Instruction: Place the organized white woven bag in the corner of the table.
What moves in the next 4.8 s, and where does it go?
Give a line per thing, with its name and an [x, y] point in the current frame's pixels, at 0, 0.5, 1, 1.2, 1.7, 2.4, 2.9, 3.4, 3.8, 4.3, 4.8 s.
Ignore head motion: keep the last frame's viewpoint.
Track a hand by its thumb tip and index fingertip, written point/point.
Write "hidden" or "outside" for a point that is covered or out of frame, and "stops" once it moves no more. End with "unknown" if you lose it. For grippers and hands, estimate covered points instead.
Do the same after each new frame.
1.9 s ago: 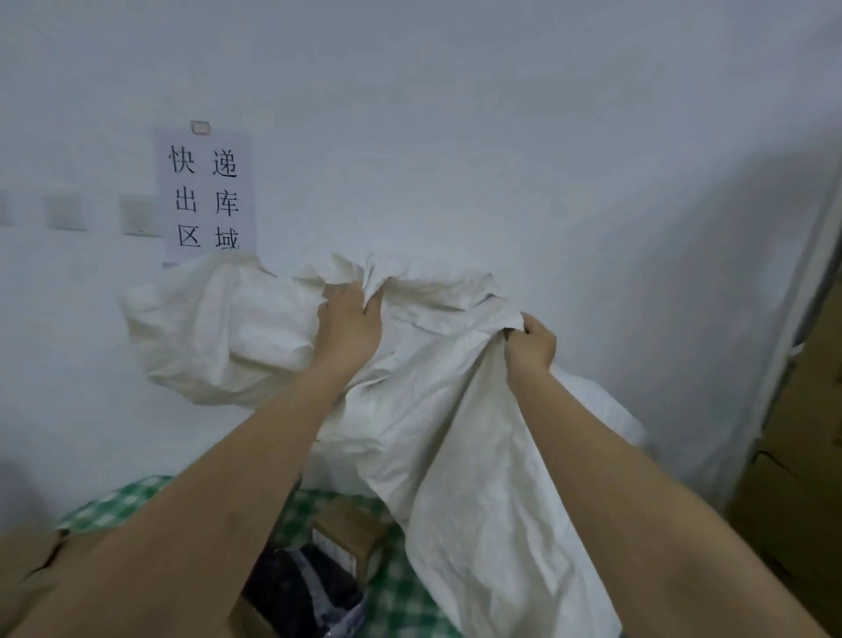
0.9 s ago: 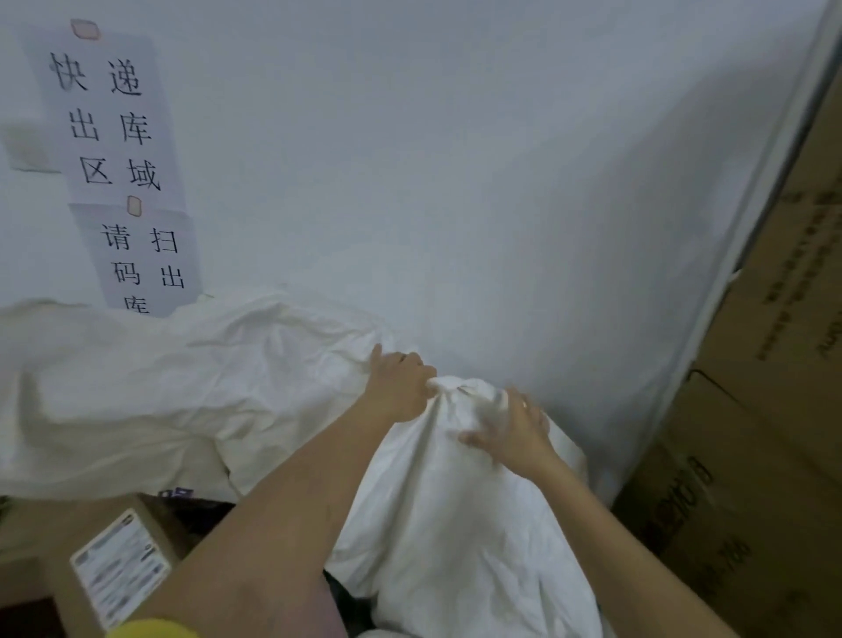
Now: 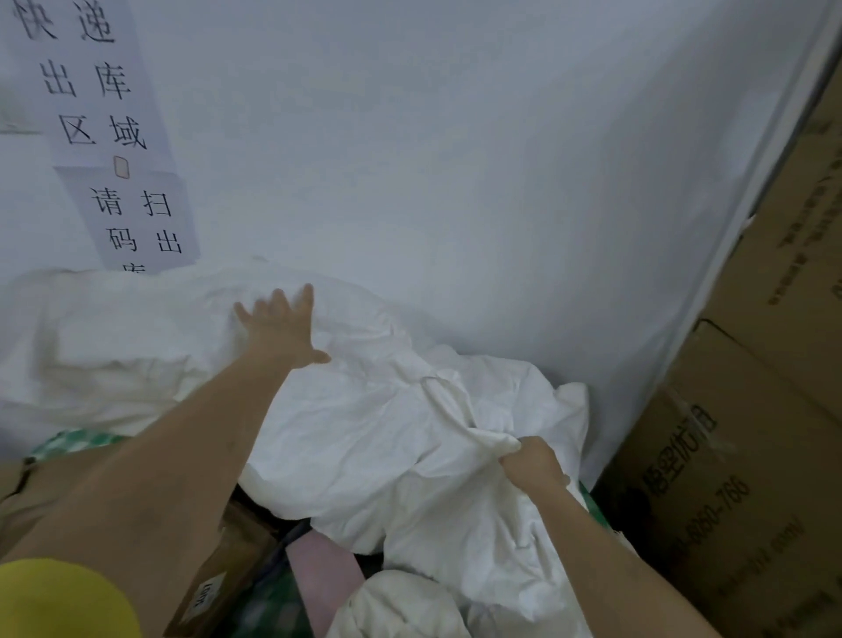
large white woven bag: [375, 428] [378, 419] [390, 430] [388, 437] [390, 437] [396, 441] [401, 441] [408, 405] [424, 305] [413, 360] [452, 386]
left hand: [332, 352]/[302, 282] [329, 337]/[305, 283] [369, 399]/[363, 366] [377, 387]/[366, 358] [364, 402]/[351, 411] [363, 401]/[354, 406] [362, 394]/[355, 381] [389, 312]/[387, 309] [389, 218]/[383, 214] [388, 292]/[376, 242] [464, 284]/[454, 278]
right hand: [507, 458]/[505, 464] [499, 458]/[507, 451] [489, 461]/[500, 451] [486, 459]/[499, 446] [487, 462]/[505, 456] [468, 430]/[505, 459] [512, 446]/[521, 453] [513, 362]/[525, 350] [517, 146]/[509, 136] [443, 280]/[424, 282] [470, 306]/[483, 260]

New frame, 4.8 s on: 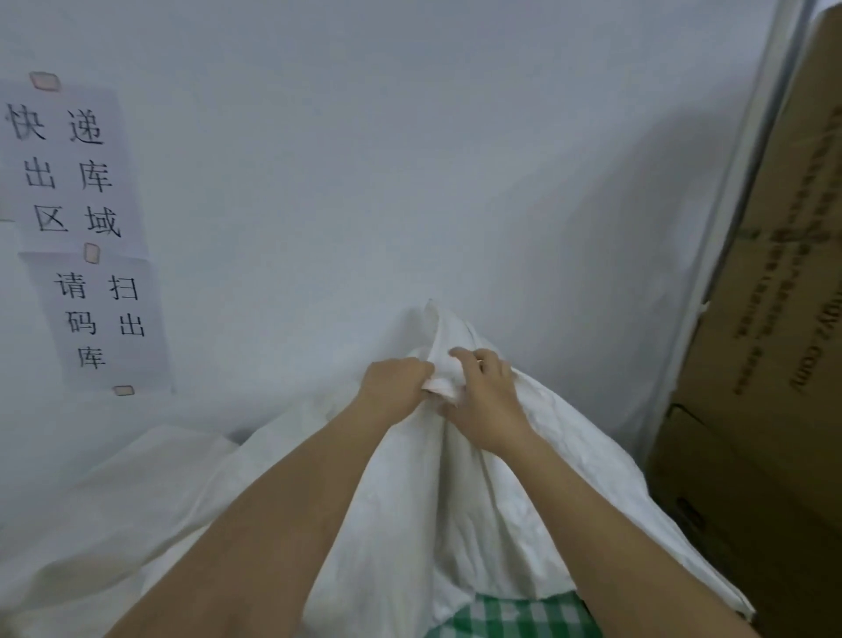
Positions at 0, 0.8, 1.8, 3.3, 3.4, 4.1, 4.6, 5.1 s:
large white woven bag: [421, 493] [458, 375] [383, 466] [387, 367] [378, 358] [331, 343] [349, 373] [344, 398]
left hand: [433, 379]/[423, 371] [418, 238]/[421, 243] [356, 378]/[364, 313] [333, 253]/[339, 245] [329, 248]/[337, 230] [262, 204]/[254, 185] [274, 212]/[286, 221] [310, 268]/[236, 225]
right hand: [440, 402]/[452, 353] [537, 209]/[530, 202] [403, 371]/[404, 378] [463, 259]/[461, 261] [453, 250]/[453, 249] [404, 241]/[409, 223] [416, 276]/[476, 254] [422, 271]/[434, 305]

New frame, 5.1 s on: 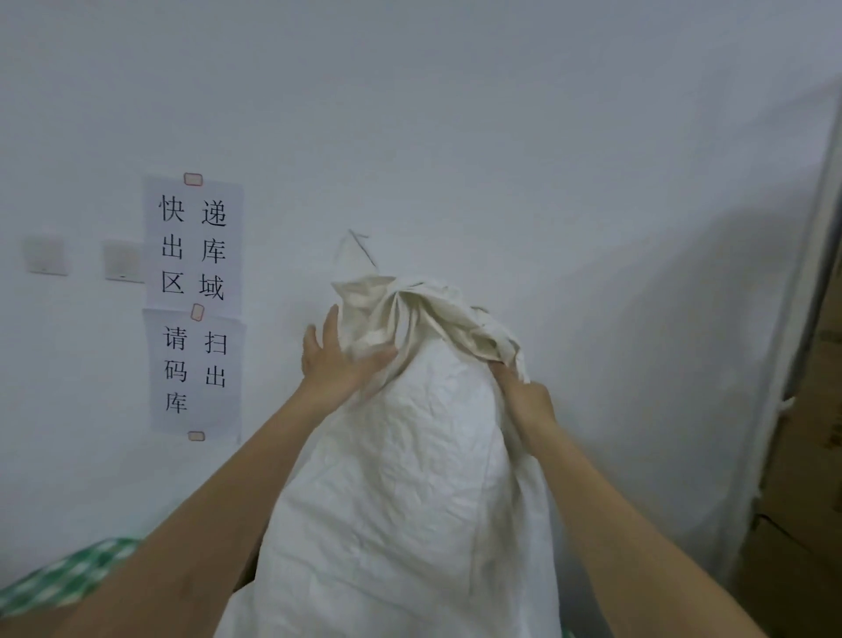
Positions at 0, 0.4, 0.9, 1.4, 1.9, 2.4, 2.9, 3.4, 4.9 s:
large white woven bag: [414, 474] [428, 479] [425, 511] [421, 537] [429, 553] [413, 450] [397, 475] [404, 416] [389, 461]
left hand: [398, 349]/[336, 305] [388, 341]/[390, 353] [386, 364]/[365, 363] [428, 452]/[394, 423] [440, 472]/[397, 450] [418, 347]/[400, 344] [343, 347]/[334, 348] [362, 292]/[365, 308] [375, 402]/[309, 307]
right hand: [495, 356]/[501, 387] [469, 380]/[482, 385] [478, 464]/[558, 416] [468, 467]/[506, 458] [470, 458]/[497, 441] [449, 336]/[458, 318] [433, 369]/[446, 354] [460, 329]/[474, 321] [430, 405]/[455, 408]

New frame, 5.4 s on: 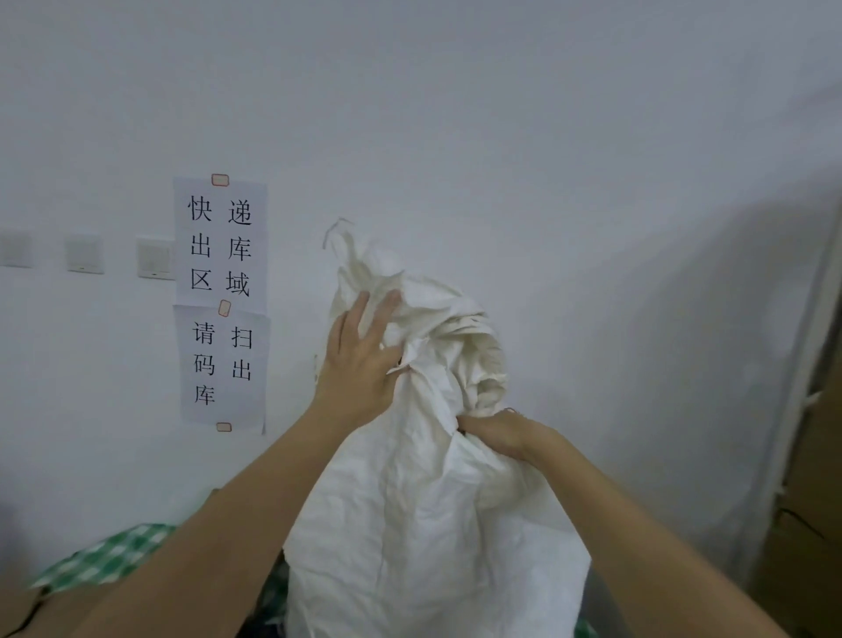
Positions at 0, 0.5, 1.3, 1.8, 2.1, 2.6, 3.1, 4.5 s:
large white woven bag: [421, 467] [434, 500] [436, 527] [448, 527] [452, 530] [448, 521] [446, 529] [415, 418]
left hand: [402, 364]/[391, 369] [405, 361]/[399, 388] [408, 420]/[373, 350] [409, 400]/[408, 403] [428, 407]/[407, 395] [431, 430]/[418, 411] [427, 434]/[396, 430] [379, 290]/[356, 293]
right hand: [448, 418]/[466, 438] [454, 439]/[491, 398] [458, 430]/[466, 450] [479, 459]/[488, 437] [497, 456]/[498, 451] [494, 467]/[497, 457] [493, 472]/[507, 468] [459, 329]/[466, 331]

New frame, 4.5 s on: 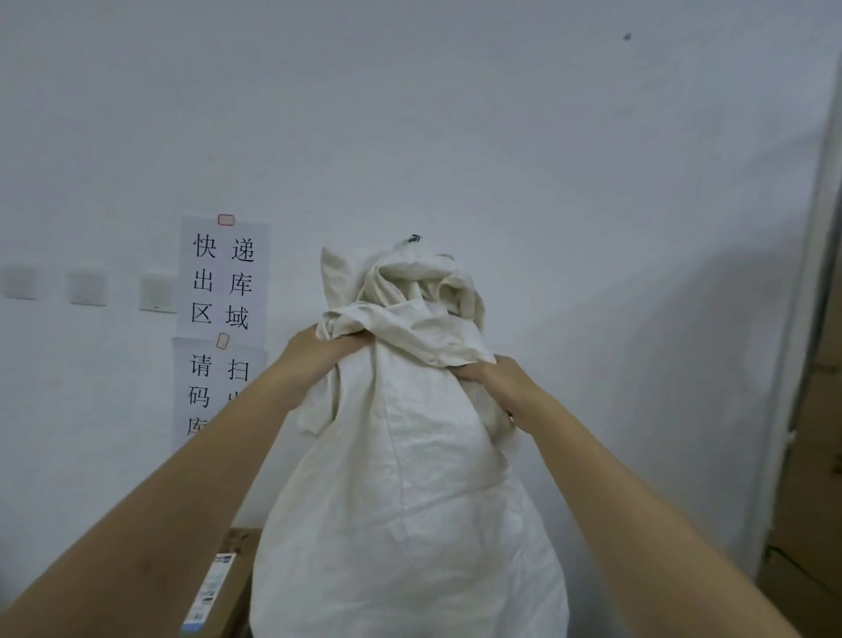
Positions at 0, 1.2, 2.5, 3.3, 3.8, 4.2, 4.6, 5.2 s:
large white woven bag: [408, 454] [411, 543] [409, 575] [408, 530] [410, 465] [392, 493] [388, 503] [385, 533]
left hand: [375, 330]/[353, 331] [357, 426]/[352, 449] [361, 462]/[346, 502] [355, 421]/[340, 409] [375, 319]/[374, 335] [363, 359]/[358, 375] [336, 383]/[325, 406] [329, 431]/[308, 449]
right hand: [450, 367]/[457, 369] [428, 496]/[480, 420] [450, 509]/[490, 495] [445, 439]/[459, 438] [461, 375]/[468, 381] [437, 420]/[453, 426] [430, 428]/[474, 414] [400, 535]/[430, 497]

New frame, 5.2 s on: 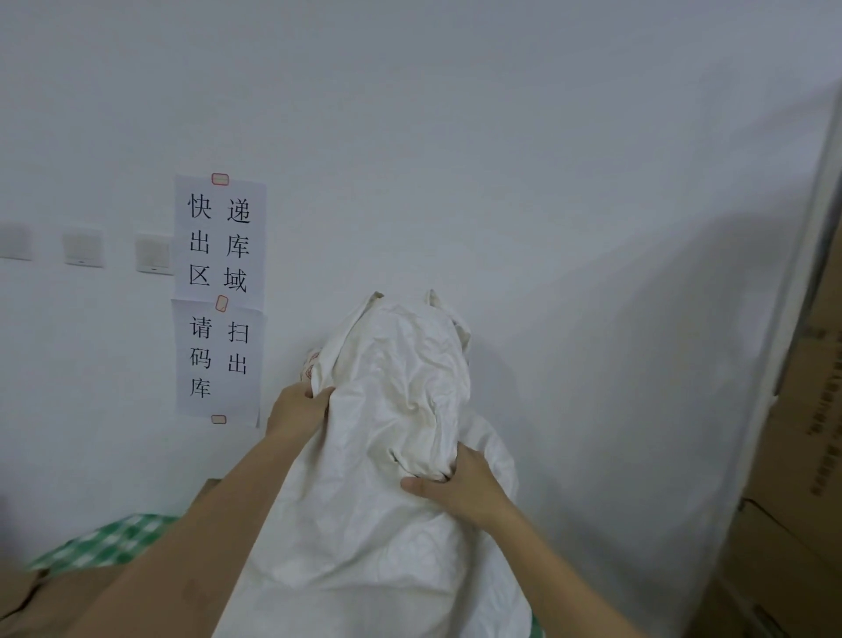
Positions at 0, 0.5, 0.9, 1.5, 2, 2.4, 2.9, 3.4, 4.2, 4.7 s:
large white woven bag: [382, 480] [378, 506] [388, 527] [384, 523] [373, 500] [356, 477] [343, 491] [352, 510] [355, 463] [360, 428]
left hand: [328, 387]/[308, 403] [331, 422]/[322, 424] [352, 474]/[339, 458] [341, 479]/[315, 472] [334, 428]/[338, 443] [321, 381]/[306, 396] [269, 437]/[267, 438] [326, 402]/[304, 398] [288, 364]/[261, 360] [302, 325]/[284, 346]
right hand: [396, 480]/[425, 449] [405, 477]/[429, 479] [419, 496]/[450, 491] [431, 498]/[465, 488] [424, 450]/[436, 449] [404, 426]/[413, 436] [391, 449]/[401, 432] [376, 463]/[391, 464] [428, 406]/[435, 392] [439, 268]/[460, 235]

